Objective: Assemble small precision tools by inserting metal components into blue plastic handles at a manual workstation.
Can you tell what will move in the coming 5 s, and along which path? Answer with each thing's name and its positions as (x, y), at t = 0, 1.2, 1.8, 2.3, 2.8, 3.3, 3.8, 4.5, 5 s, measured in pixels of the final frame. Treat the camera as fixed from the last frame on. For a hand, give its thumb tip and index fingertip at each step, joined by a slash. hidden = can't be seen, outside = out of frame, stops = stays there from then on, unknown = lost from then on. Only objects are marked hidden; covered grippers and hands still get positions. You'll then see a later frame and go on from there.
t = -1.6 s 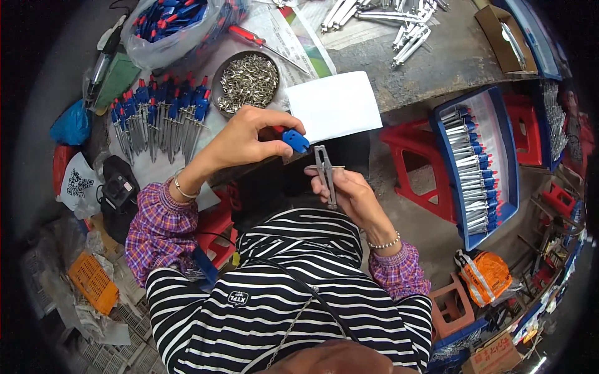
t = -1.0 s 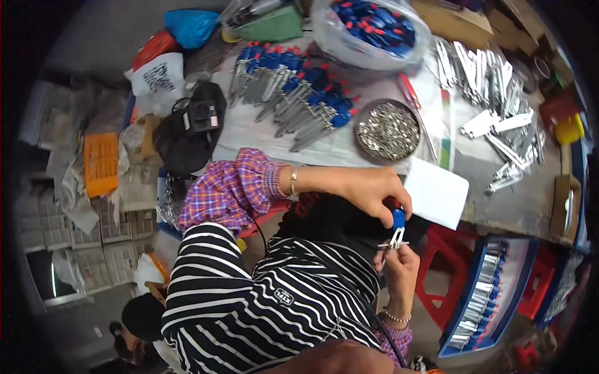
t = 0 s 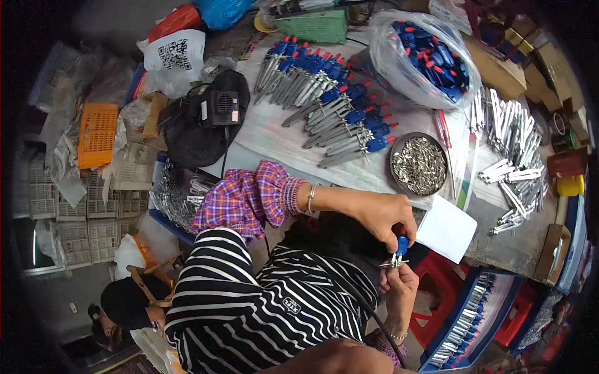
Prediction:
blue plastic compass head with red tip: (402, 244) (392, 249) stops
left hand: (391, 252)/(408, 245) (383, 255)/(398, 248) stops

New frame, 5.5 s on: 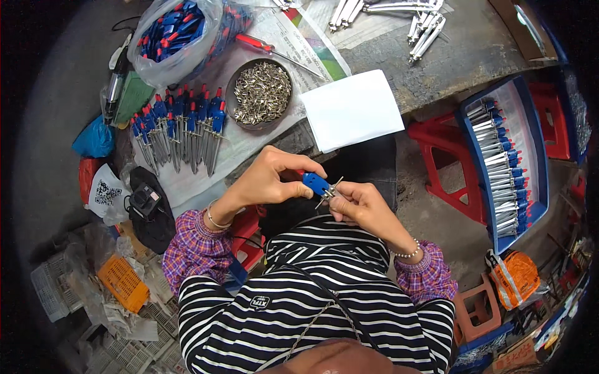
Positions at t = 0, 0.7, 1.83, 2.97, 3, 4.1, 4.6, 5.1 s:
blue plastic compass head with red tip: (315, 183) (329, 163) (324, 166) (315, 178) (315, 178) (323, 168) (324, 165) (324, 163)
metal compass legs with cross spindle: (330, 193) (342, 182) (335, 184) (331, 193) (331, 193) (336, 188) stops
small silver screw: hidden (265, 98) (319, 165) hidden hidden hidden hidden hidden
small silver screw: hidden hidden hidden hidden hidden hidden (253, 103) (314, 165)
left hand: (308, 196)/(320, 175) (260, 102)/(260, 95) (310, 166)/(315, 159) (309, 186)/(315, 167) (309, 186)/(315, 167) (255, 108)/(253, 98) (246, 104)/(246, 100) (306, 169)/(306, 163)
right hand: (331, 202)/(333, 211) (339, 188)/(335, 192) (333, 191)/(328, 196) (331, 203)/(328, 187) (331, 204)/(327, 187) (334, 192)/(333, 204) (333, 192)/(330, 197) (333, 189)/(331, 195)

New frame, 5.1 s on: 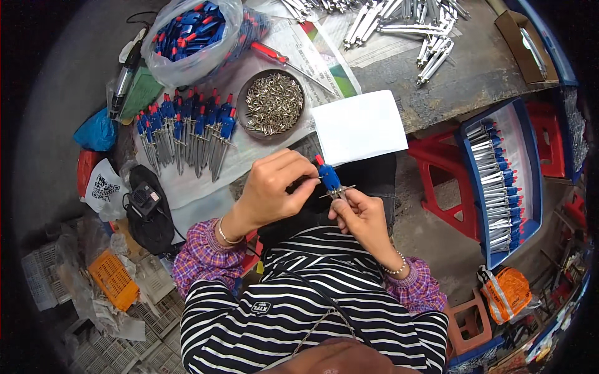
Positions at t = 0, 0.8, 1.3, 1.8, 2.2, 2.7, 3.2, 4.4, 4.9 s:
blue plastic compass head with red tip: (328, 175) (325, 180) (325, 180) (326, 180) (320, 190) (326, 185) (261, 149) hidden hidden
metal compass legs with cross spindle: (338, 195) (338, 198) (339, 198) (338, 198) (333, 208) (338, 204) (273, 184) hidden hidden
left hand: (312, 180)/(312, 174) (312, 185)/(314, 181) (311, 185)/(314, 181) (315, 185)/(315, 164) (318, 198)/(322, 175) (323, 192)/(329, 171) (260, 157)/(262, 124) (156, 89)/(157, 77) (164, 97)/(165, 84)
right hand: (336, 201)/(332, 207) (336, 206)/(337, 190) (337, 207)/(339, 190) (338, 205)/(333, 193) (331, 216)/(327, 219) (334, 211)/(331, 221) (335, 205)/(328, 189) (435, 132)/(429, 121) outside

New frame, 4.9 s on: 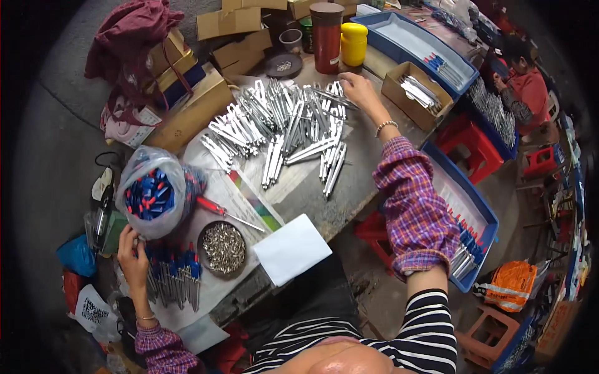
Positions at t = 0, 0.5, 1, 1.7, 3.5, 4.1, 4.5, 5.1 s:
metal compass legs with cross spindle: (335, 170) (335, 170) (335, 170) (345, 179) (300, 287) (299, 285) (299, 285) (328, 252)
left hand: (137, 242)/(135, 231) (135, 241)/(134, 230) (136, 240)/(135, 230) (142, 245)/(142, 236) (294, 268)/(295, 262) (294, 263)/(294, 258) (291, 264)/(294, 253) (262, 236)/(272, 217)
right hand: (342, 81)/(340, 78) (332, 99)/(327, 96) (334, 168)/(345, 150) (351, 175)/(351, 152) (308, 278)/(299, 271) (293, 290)/(289, 279) (301, 291)/(289, 284) (333, 260)/(330, 258)

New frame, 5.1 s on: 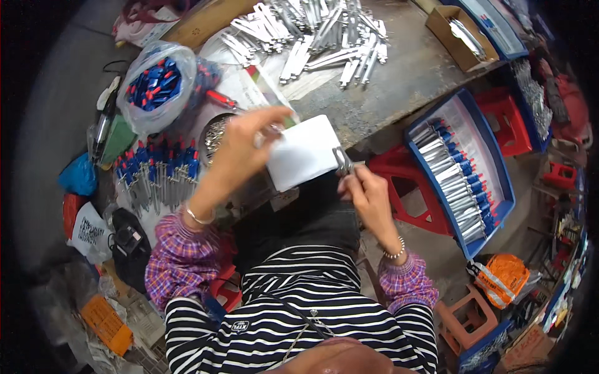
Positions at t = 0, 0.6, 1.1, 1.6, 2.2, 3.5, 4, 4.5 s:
metal compass legs with cross spindle: (344, 164) (357, 146) (354, 147) (355, 147) (363, 149) (334, 195) (323, 200) (316, 196)
red-handled screwdriver: (234, 105) (256, 83) (296, 99) (336, 109) (286, 93) (237, 100) stops
blue plastic compass head with red tip: hidden hidden hidden hidden hidden (149, 85) (203, 123) (283, 179)
left hand: (273, 135)/(288, 114) (240, 94)/(254, 84) (306, 116)/(311, 110) (345, 126)/(350, 116) (280, 106)/(292, 94) (144, 86)/(144, 76) (115, 84)/(114, 75) (272, 161)/(278, 159)
right hand: (347, 178)/(343, 176) (371, 166)/(372, 160) (371, 170)/(369, 164) (367, 171)/(367, 165) (371, 163)/(370, 163) (334, 207)/(328, 208) (327, 211)/(318, 212) (315, 209)/(306, 209)

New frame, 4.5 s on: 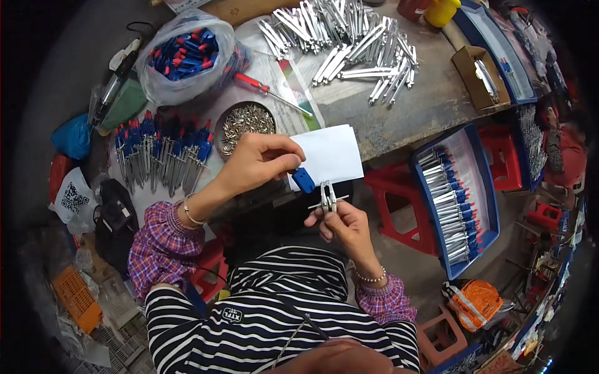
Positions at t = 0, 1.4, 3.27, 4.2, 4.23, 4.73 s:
metal compass legs with cross spindle: (328, 200) (324, 211) (308, 223) (306, 222) (307, 221) (308, 213)
blue plastic compass head with red tip: (302, 179) (308, 195) hidden (294, 212) (295, 211) (297, 197)
left hand: (295, 159)/(300, 159) (300, 205)/(317, 187) unknown
right hand: (326, 213)/(316, 211) (322, 218)/(316, 222) (310, 231)/(303, 236) (309, 229)/(301, 235) (309, 229)/(301, 235) (307, 218)/(302, 224)

